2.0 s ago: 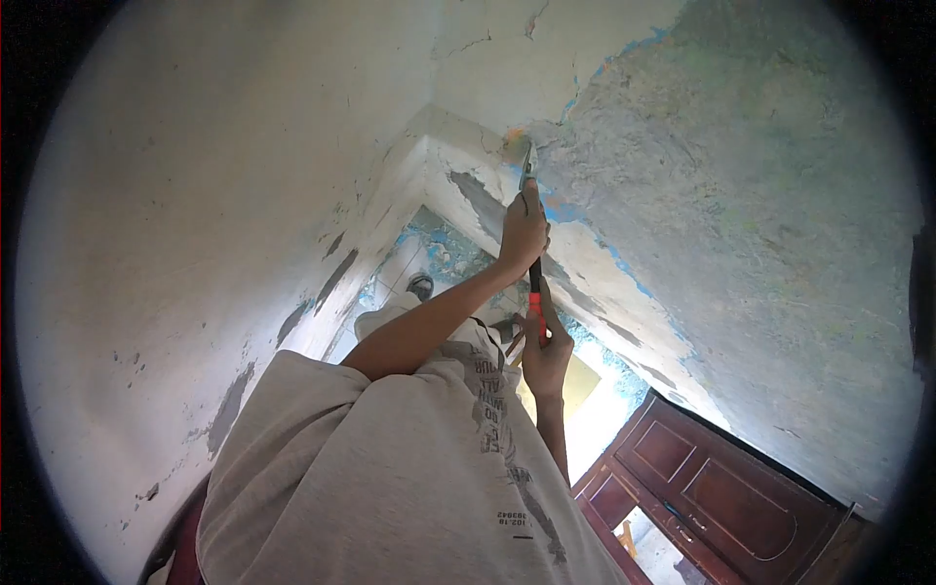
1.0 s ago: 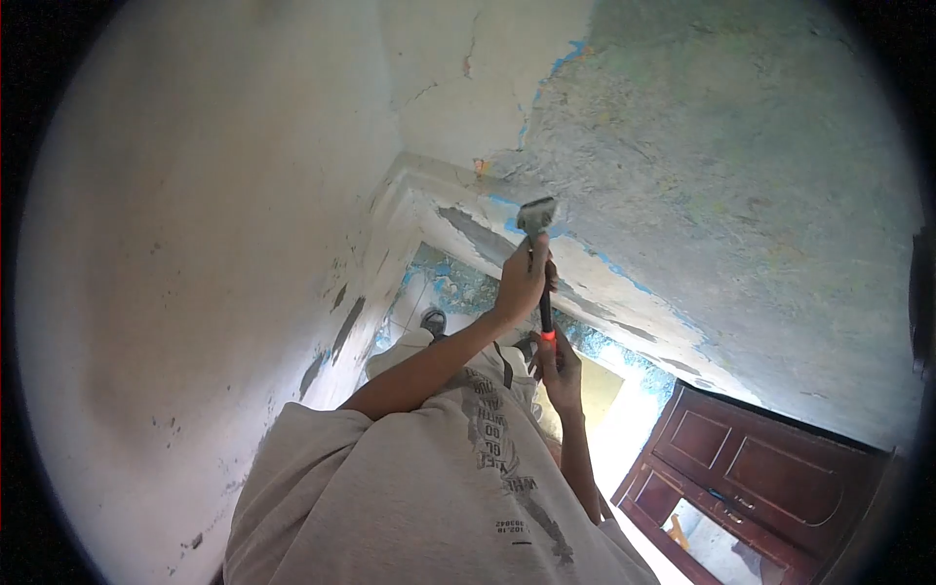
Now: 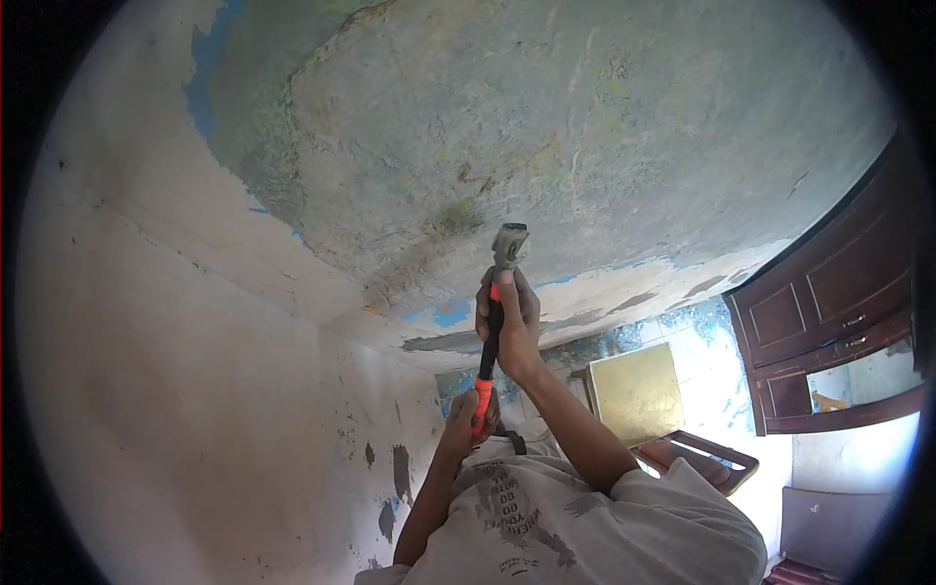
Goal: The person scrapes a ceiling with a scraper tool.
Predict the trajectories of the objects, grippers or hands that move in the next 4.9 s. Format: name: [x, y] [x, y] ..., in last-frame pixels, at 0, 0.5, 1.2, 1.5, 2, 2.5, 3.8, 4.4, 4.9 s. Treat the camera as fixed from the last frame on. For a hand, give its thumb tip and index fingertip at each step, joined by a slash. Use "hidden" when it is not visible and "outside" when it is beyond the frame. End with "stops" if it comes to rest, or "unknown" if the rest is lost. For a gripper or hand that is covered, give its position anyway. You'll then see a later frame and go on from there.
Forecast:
paint scraper with orange and black handle: [494, 322] [480, 315] [480, 316] [477, 313] [480, 317] [495, 322] [554, 348] [560, 340] [565, 335]
left hand: [473, 388]/[490, 409] [478, 392]/[489, 411] [469, 392]/[473, 418] [469, 388]/[474, 414] [476, 388]/[483, 412] [487, 386]/[486, 401] [537, 395]/[532, 389] [558, 376]/[560, 384] [572, 358]/[583, 366]
right hand: [510, 269]/[487, 288] [490, 242]/[477, 273] [489, 243]/[481, 275] [488, 238]/[478, 270] [484, 241]/[480, 276] [507, 256]/[490, 278] [570, 314]/[553, 310] [570, 305]/[550, 307] [568, 293]/[558, 303]

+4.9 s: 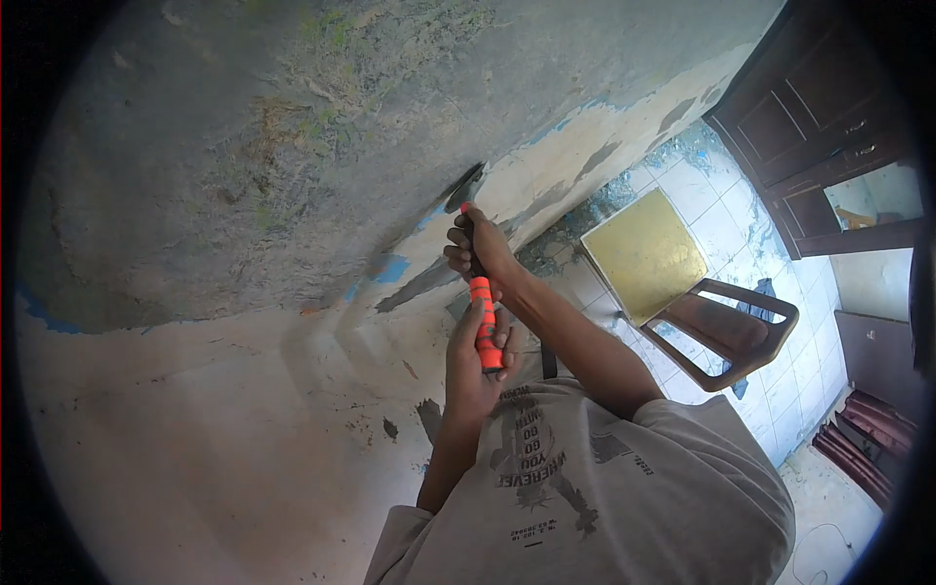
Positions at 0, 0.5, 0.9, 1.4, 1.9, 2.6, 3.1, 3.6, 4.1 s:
paint scraper with orange and black handle: [474, 260] [478, 257] [478, 246] [478, 241] [550, 280] [523, 254] [500, 248] stops
left hand: [474, 296]/[501, 294] [473, 288]/[497, 286] [475, 266]/[497, 267] [473, 264]/[497, 265] [480, 243]/[513, 261] [483, 200]/[504, 202] [462, 196]/[479, 199] [467, 193]/[476, 202] [464, 193]/[473, 205]
right hand: [469, 204]/[461, 221] [470, 200]/[464, 217] [472, 201]/[468, 213] [473, 197]/[471, 210] [528, 223]/[529, 243] [546, 305]/[545, 275] [527, 311]/[523, 263] [519, 310]/[516, 259] [510, 308]/[509, 253]

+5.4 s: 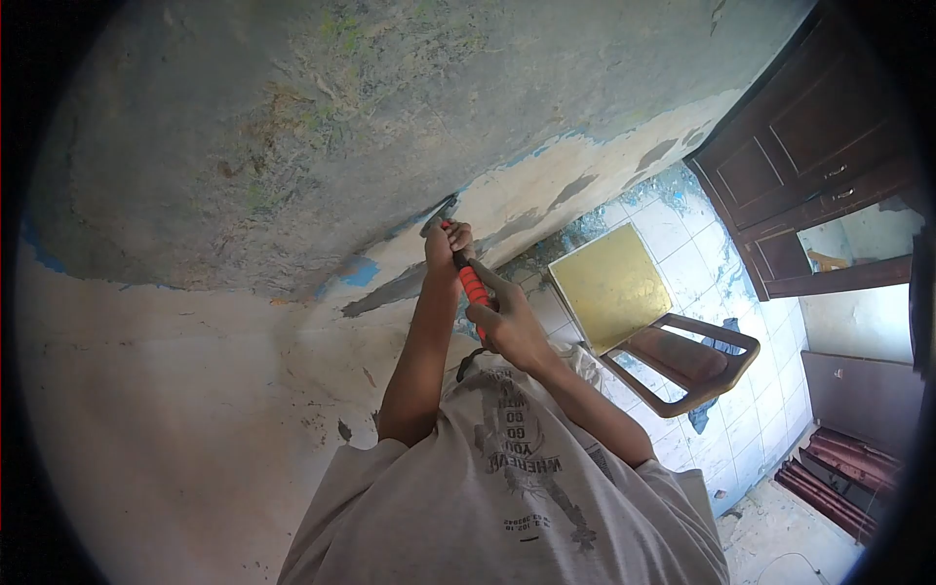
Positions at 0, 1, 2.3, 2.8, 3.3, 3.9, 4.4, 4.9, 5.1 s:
right hand: [469, 313]/[477, 271] [473, 313]/[474, 259] [463, 313]/[470, 268] [463, 305]/[473, 262] [467, 311]/[476, 258] [476, 316]/[478, 250] [478, 312]/[486, 261] stops

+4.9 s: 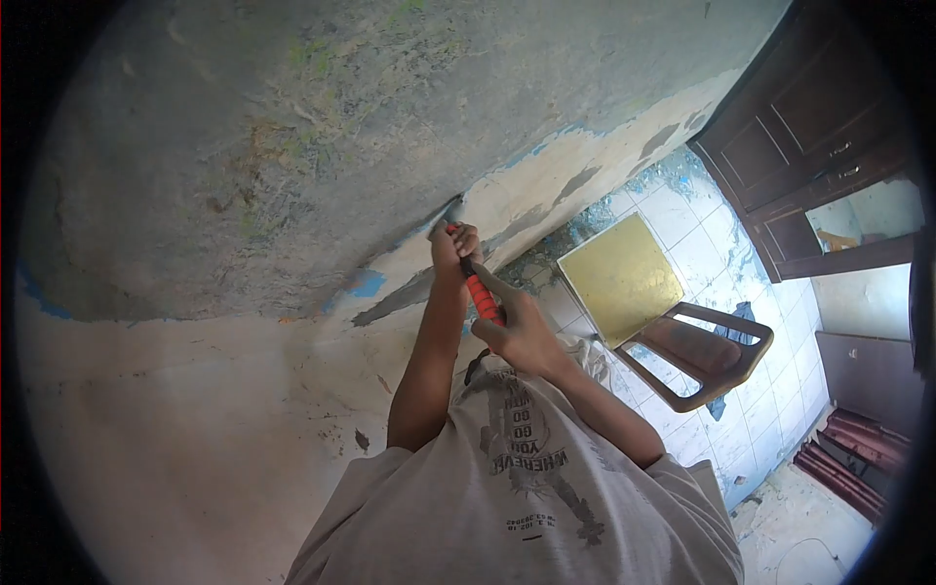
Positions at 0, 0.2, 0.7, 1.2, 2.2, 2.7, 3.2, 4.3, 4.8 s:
paint scraper with orange and black handle: [467, 266] [465, 269] [468, 267] [453, 273] [470, 259] [496, 253] [536, 271] [536, 202] [534, 204]
left hand: [442, 214]/[450, 227] [441, 215]/[447, 228] [445, 215]/[454, 226] [436, 222]/[441, 236] [443, 211]/[457, 220] [444, 212]/[463, 217] [487, 242]/[504, 243] [497, 181]/[499, 187] [485, 185]/[497, 186]
right hand: [479, 331]/[486, 275] [482, 334]/[488, 275] [479, 328]/[485, 270] [459, 338]/[470, 285] [487, 312]/[485, 262] [539, 297]/[514, 246] [599, 305]/[575, 272] [577, 214]/[574, 206] [575, 215]/[571, 207]

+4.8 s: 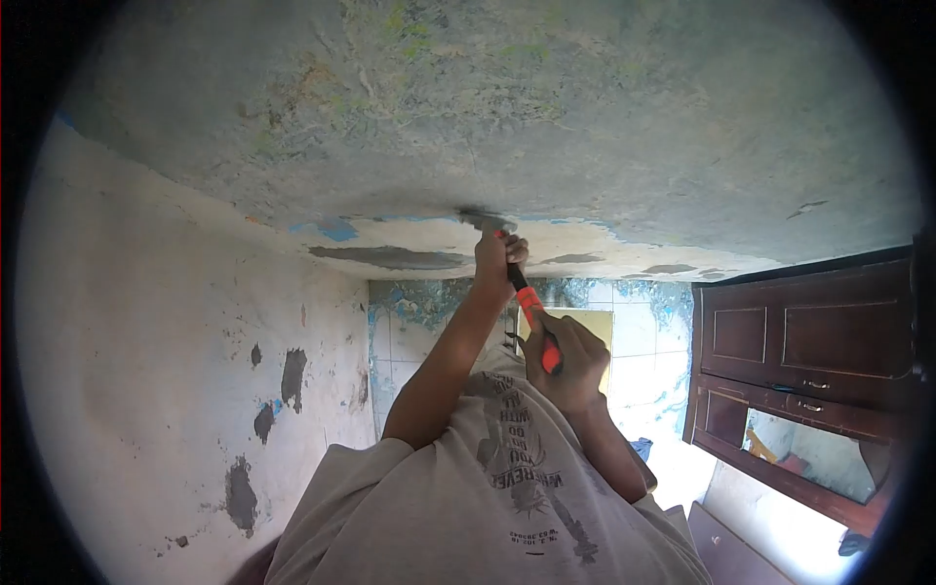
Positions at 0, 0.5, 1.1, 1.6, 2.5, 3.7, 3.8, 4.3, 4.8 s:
paint scraper with orange and black handle: [516, 278] [511, 274] [512, 278] [517, 302] [511, 290] [510, 288] [506, 285] [502, 287] [491, 281]
left hand: [492, 225]/[500, 234] [485, 223]/[498, 237] [495, 227]/[500, 235] [493, 238]/[514, 250] [495, 228]/[506, 241] [494, 226]/[504, 240] [493, 229]/[502, 241] [488, 226]/[499, 241] [485, 228]/[492, 242]
right hand: [538, 321]/[539, 314] [532, 313]/[533, 304] [534, 324]/[535, 317] [524, 357]/[523, 316] [512, 338]/[513, 309] [508, 337]/[510, 307] [506, 332]/[509, 302] [497, 337]/[500, 302] [493, 327]/[496, 297]

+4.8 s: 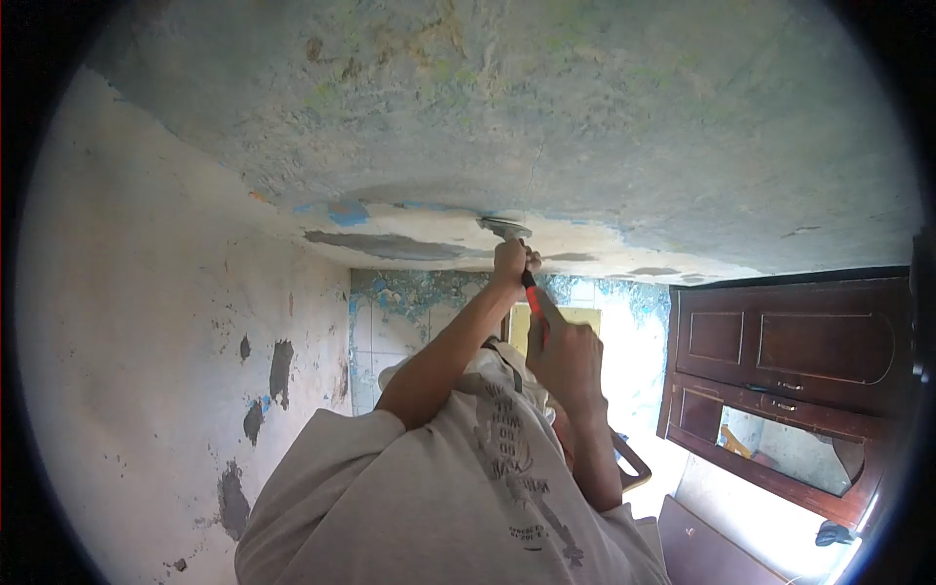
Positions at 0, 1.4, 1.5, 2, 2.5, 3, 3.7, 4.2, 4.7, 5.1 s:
left hand: [513, 223]/[520, 238] [508, 220]/[519, 236] [506, 222]/[517, 238] [508, 220]/[521, 236] [508, 221]/[522, 237] [504, 220]/[516, 238] stops
right hand: [545, 324]/[547, 295] [541, 344]/[546, 311] [541, 340]/[545, 308] [551, 334]/[549, 302] [551, 339]/[552, 307] [546, 335]/[547, 307] [546, 339]/[547, 307] [535, 326]/[534, 296] [541, 336]/[542, 304] [549, 333]/[549, 301]

